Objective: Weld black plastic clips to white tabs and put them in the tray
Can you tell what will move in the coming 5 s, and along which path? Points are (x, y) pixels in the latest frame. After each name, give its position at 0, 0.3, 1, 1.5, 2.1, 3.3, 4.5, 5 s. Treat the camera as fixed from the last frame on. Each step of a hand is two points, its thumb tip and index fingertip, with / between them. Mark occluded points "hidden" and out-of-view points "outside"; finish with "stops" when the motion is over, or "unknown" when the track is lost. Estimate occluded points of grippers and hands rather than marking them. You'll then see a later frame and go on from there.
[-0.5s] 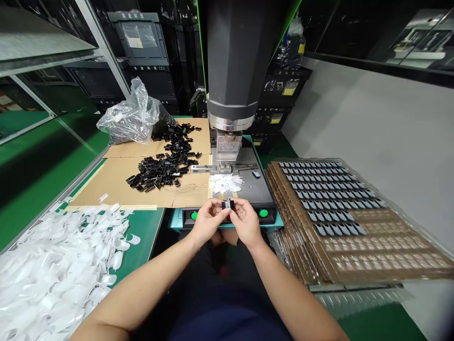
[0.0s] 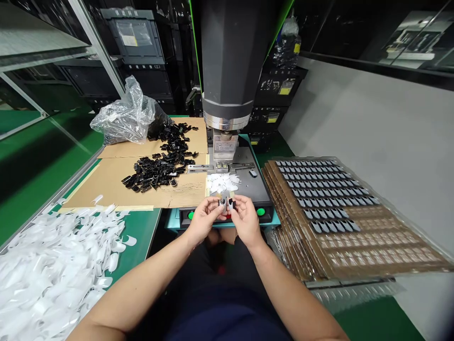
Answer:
black clip with white tab: (222, 202) (221, 205) (225, 210) (226, 212) (226, 213) (229, 214) hidden (369, 212)
black clip with white tab: (231, 203) (235, 205) (237, 209) (238, 209) (238, 209) (245, 210) (360, 219) (358, 217)
right hand: (230, 208)/(235, 198) (235, 204)/(233, 195) (236, 209)/(234, 200) (237, 208)/(238, 202) (236, 209)/(241, 209) (238, 209)/(241, 206) (351, 215)/(359, 215) (364, 219)/(373, 212)

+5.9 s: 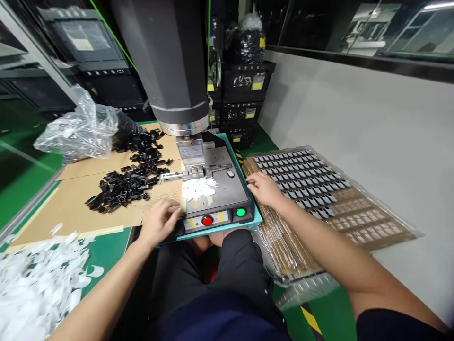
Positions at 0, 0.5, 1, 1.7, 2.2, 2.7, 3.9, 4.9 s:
white plastic tab: hidden hidden (210, 187) (193, 171) hidden hidden (192, 168) hidden
white plastic tab: hidden hidden (218, 184) (204, 170) hidden hidden (197, 168) hidden
black plastic clip: hidden hidden hidden hidden hidden hidden (154, 197) (193, 170)
left hand: (181, 211)/(179, 208) (205, 196)/(205, 190) (216, 187)/(214, 186) (191, 171)/(194, 172) (199, 175)/(198, 169) (171, 190)/(169, 182) (152, 201)/(159, 197) (192, 171)/(193, 168)
right hand: (251, 185)/(247, 181) (212, 191)/(210, 191) (217, 185)/(217, 185) (209, 172)/(204, 168) (201, 175)/(195, 166) (200, 175)/(196, 169) (204, 172)/(201, 167) (207, 174)/(200, 166)

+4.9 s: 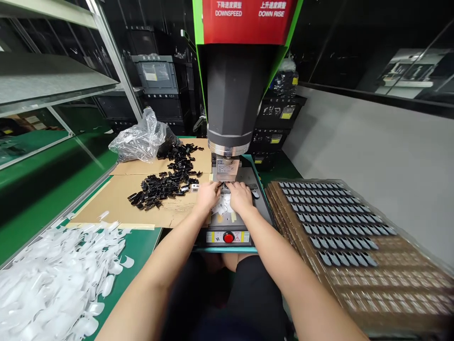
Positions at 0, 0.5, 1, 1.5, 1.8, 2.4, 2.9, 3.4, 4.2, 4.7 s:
white plastic tab: hidden hidden hidden hidden hidden hidden hidden hidden (215, 201) (222, 222)
white plastic tab: hidden hidden hidden hidden hidden hidden hidden hidden (232, 201) (225, 222)
black plastic clip: (220, 187) (222, 187) (222, 183) (222, 183) (222, 183) (222, 183) (222, 183) (222, 183) (218, 201) (219, 222)
black plastic clip: (226, 186) (228, 187) (227, 184) (227, 184) (227, 184) (227, 184) (227, 184) (227, 184) (229, 201) (227, 222)
left hand: (220, 187)/(221, 184) (223, 194)/(220, 183) (188, 236)/(195, 212) (196, 228)/(195, 210) (162, 196)/(157, 192) (170, 199)/(166, 199) (177, 192)/(178, 188) (205, 188)/(204, 183) (221, 206)/(218, 200) (223, 230)/(219, 220)
right hand: (233, 192)/(227, 184) (235, 193)/(229, 183) (267, 235)/(261, 218) (257, 213)/(255, 208) (248, 203)/(249, 199) (247, 204)/(248, 201) (248, 205)/(248, 201) (236, 193)/(237, 187) (228, 207)/(228, 198) (225, 230)/(226, 219)

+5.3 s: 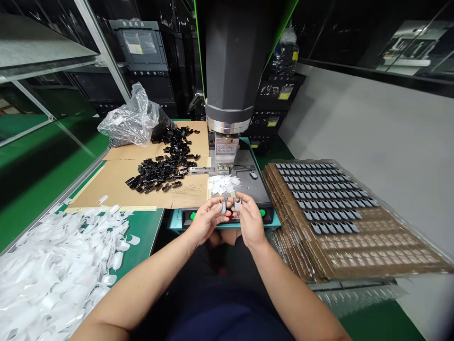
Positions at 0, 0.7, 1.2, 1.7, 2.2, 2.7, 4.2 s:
white plastic tab: (223, 207) (224, 209) (228, 211) (241, 228) hidden hidden hidden
black plastic clip: (223, 205) (225, 209) (229, 209) (240, 227) (369, 223) hidden hidden
black plastic clip: (237, 203) (236, 208) (242, 209) (247, 229) hidden hidden hidden
left hand: (224, 205)/(224, 200) (224, 207)/(228, 201) (226, 208)/(227, 203) (234, 226)/(230, 224) (220, 211)/(220, 212) (218, 212)/(219, 213) (219, 201)/(216, 198)
right hand: (238, 202)/(237, 194) (238, 210)/(236, 199) (238, 214)/(237, 203) (239, 233)/(240, 223) (368, 228)/(373, 224) (366, 233)/(370, 231) (286, 195)/(281, 190)

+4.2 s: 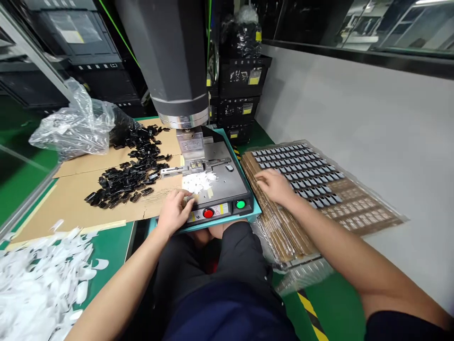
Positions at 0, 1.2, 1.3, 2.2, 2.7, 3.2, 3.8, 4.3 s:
white plastic tab: hidden (192, 187) (192, 186) (196, 166) (195, 164) (194, 162) (194, 162) hidden
white plastic tab: hidden (215, 179) (214, 178) (201, 164) (200, 163) (198, 162) (198, 162) hidden
black plastic clip: hidden hidden hidden hidden hidden (133, 192) (187, 163) (194, 165)
black plastic clip: hidden hidden hidden hidden hidden (143, 188) (205, 163) (199, 163)
left hand: (193, 201)/(191, 198) (191, 189)/(190, 189) (190, 187)/(189, 189) (199, 170)/(197, 162) (158, 189)/(154, 181) (138, 197)/(138, 194) (187, 167)/(188, 164) (197, 168)/(196, 162)
right hand: (260, 182)/(255, 177) (218, 181)/(212, 178) (218, 181)/(214, 179) (204, 168)/(199, 162) (199, 172)/(193, 168) (150, 188)/(145, 188) (205, 164)/(203, 160) (202, 167)/(199, 161)

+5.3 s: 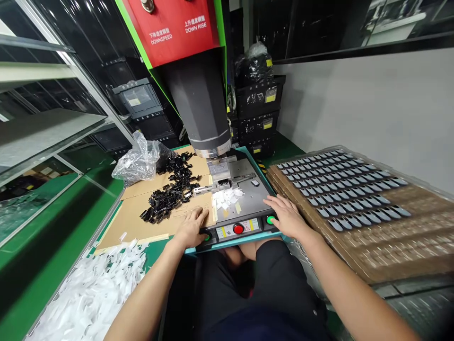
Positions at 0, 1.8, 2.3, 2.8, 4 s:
white plastic tab: hidden hidden (221, 201) (232, 215) (229, 221)
white plastic tab: hidden hidden (233, 199) (234, 215) (243, 217)
black plastic clip: (221, 183) (220, 181) (223, 201) (229, 216) (230, 220)
black plastic clip: (226, 182) (228, 180) (231, 200) (236, 214) (241, 217)
left hand: (206, 235)/(208, 211) (225, 183)/(222, 179) (227, 206)/(223, 201) (234, 222)/(229, 214) (230, 220)/(232, 213)
right hand: (273, 217)/(263, 201) (225, 181)/(226, 174) (232, 205)/(230, 197) (235, 220)/(235, 211) (243, 221)/(241, 210)

